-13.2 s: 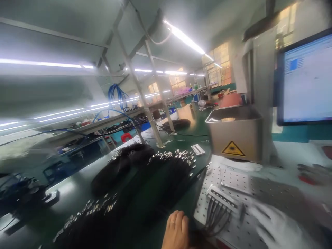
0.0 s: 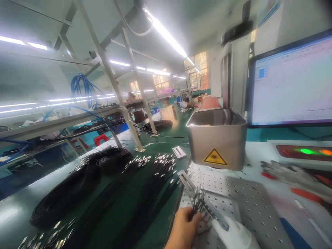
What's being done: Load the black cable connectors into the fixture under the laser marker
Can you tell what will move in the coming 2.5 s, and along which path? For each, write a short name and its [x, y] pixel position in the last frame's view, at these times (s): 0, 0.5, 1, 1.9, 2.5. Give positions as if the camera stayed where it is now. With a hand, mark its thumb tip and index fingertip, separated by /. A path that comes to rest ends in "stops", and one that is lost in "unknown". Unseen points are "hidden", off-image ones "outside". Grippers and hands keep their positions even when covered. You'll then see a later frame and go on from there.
left hand: [203, 216]/[197, 221] [196, 228]/[197, 230] [197, 229]/[197, 231] [195, 215]/[193, 214] [196, 216]/[192, 222]
right hand: [221, 216]/[220, 222] [221, 216]/[221, 222] [230, 226]/[214, 216] [226, 223]/[209, 216] [224, 223]/[209, 217]

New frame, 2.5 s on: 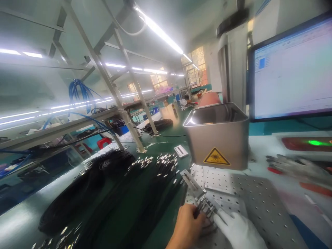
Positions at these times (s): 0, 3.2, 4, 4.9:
bunch of black cables with metal connectors: [200, 210] [200, 219] [203, 213] [199, 208]
left hand: [201, 217]/[197, 223] [199, 221]/[199, 219] [202, 214]/[204, 216] [199, 215]/[200, 213]

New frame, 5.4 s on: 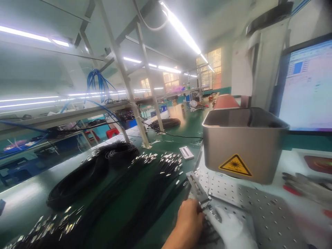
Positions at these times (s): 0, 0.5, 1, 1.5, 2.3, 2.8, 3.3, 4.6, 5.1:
bunch of black cables with metal connectors: [202, 216] [207, 221] [209, 227] [203, 223] [207, 222] [206, 222] hidden [213, 226] [210, 227]
slotted metal connector fixture: [204, 199] [205, 201] [206, 202] [206, 200] [206, 201] [205, 200] [207, 200] [209, 204] [208, 203]
left hand: [200, 219]/[203, 217] [200, 225]/[202, 219] [208, 219]/[212, 216] [197, 219]/[200, 211] [197, 210]/[201, 215] [198, 211]/[201, 215] unknown

